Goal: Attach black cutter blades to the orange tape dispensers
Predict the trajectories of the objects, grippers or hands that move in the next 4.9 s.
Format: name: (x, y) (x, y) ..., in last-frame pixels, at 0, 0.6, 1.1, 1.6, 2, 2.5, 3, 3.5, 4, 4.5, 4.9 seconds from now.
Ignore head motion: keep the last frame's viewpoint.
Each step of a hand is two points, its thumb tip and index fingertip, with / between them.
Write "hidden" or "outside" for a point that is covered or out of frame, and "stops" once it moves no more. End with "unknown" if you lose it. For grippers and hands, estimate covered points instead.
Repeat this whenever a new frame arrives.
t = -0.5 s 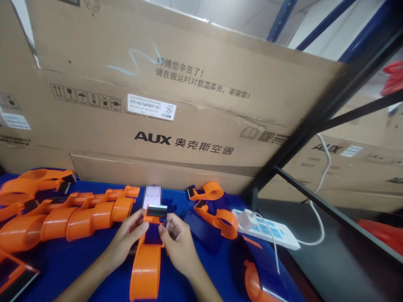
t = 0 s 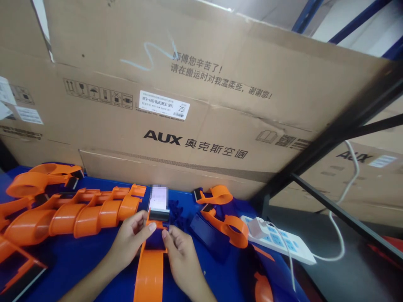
orange tape dispenser: (151, 262) (148, 261) (145, 267) (151, 265) (152, 267) (146, 267) (150, 263) (149, 267) (149, 270) stops
blue plastic guard flap: (156, 239) (154, 242) (152, 247) (156, 244) (157, 242) (158, 238) (205, 219) hidden hidden hidden hidden
small blue end cap: hidden hidden hidden hidden (164, 220) (161, 221) (158, 221) (162, 225) (167, 237) stops
black roller: (159, 216) (159, 219) (159, 224) (160, 223) (151, 222) (148, 222) (145, 221) (150, 225) (156, 235) stops
metal cutter blade: (160, 211) (161, 213) (160, 217) (161, 216) (153, 216) (150, 215) (146, 213) (151, 218) (157, 228) stops
left hand: (156, 221)/(152, 230) (155, 223)/(151, 230) (155, 228)/(151, 233) (158, 226)/(161, 214) (158, 222)/(160, 215) (152, 222)/(156, 216) (151, 222)/(152, 223) (157, 226)/(154, 228) (161, 232)/(161, 232) (160, 229)/(161, 228) (161, 228)/(163, 228)
right hand: (162, 228)/(154, 234) (163, 228)/(152, 220) (159, 235)/(149, 226) (161, 232)/(157, 236) (163, 232)/(154, 231) (164, 229)/(155, 230) (210, 220)/(205, 208) (193, 224)/(184, 215) (165, 248)/(163, 219) (161, 244)/(160, 216) (166, 247)/(162, 217)

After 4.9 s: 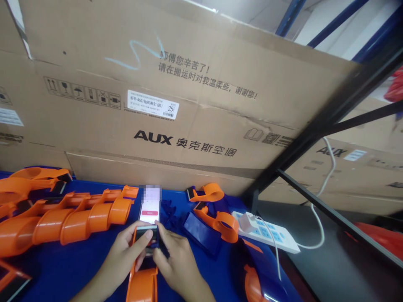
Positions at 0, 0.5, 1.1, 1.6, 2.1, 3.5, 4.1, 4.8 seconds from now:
orange tape dispenser: (142, 273) (132, 274) (134, 272) (134, 271) (137, 276) (127, 268) (125, 269) (112, 257)
small blue end cap: (158, 235) (157, 232) (155, 229) (185, 216) hidden hidden hidden hidden
black roller: (146, 235) (145, 233) (143, 230) (141, 228) (146, 235) (159, 232) hidden hidden
metal cutter blade: (147, 227) hidden hidden hidden (146, 228) (139, 218) (162, 229) (148, 253)
left hand: (153, 229)/(155, 228) (150, 224)/(149, 236) (152, 226)/(155, 232) (150, 224)/(150, 224) (155, 233)/(155, 230) (144, 218)/(145, 220) (141, 218)/(146, 220) (126, 204)/(132, 206)
right hand: (159, 247)/(154, 218) (157, 247)/(155, 218) (160, 238)/(154, 221) (186, 210)/(184, 208) (157, 245)/(152, 229) (166, 232)/(161, 229) (170, 227)/(169, 234) (163, 257)/(161, 256)

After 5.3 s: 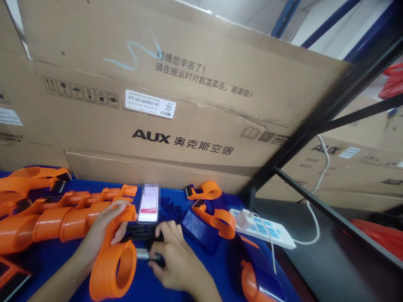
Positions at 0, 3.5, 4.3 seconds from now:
orange tape dispenser: (113, 253) (92, 280) (90, 283)
metal cutter blade: (145, 255) (137, 255) (137, 255)
left hand: (127, 203)/(132, 210) outside (86, 182)/(95, 172)
right hand: (154, 262)/(154, 260) (104, 300)/(104, 262) (105, 299)/(100, 278)

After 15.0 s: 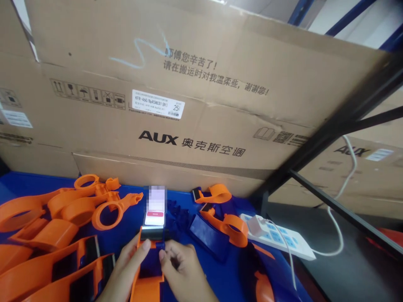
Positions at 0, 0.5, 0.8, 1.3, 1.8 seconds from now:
blue plastic guard flap: (152, 262) (154, 261) (162, 252) (202, 226) (200, 226)
left hand: (151, 235)/(157, 230) (150, 233)/(158, 228) (140, 239)/(149, 236) (147, 234)/(151, 264) (148, 233)/(149, 260)
right hand: (161, 248)/(169, 268) (162, 245)/(162, 265) (168, 241)/(159, 242) (216, 227)/(208, 215) (216, 226)/(207, 215)

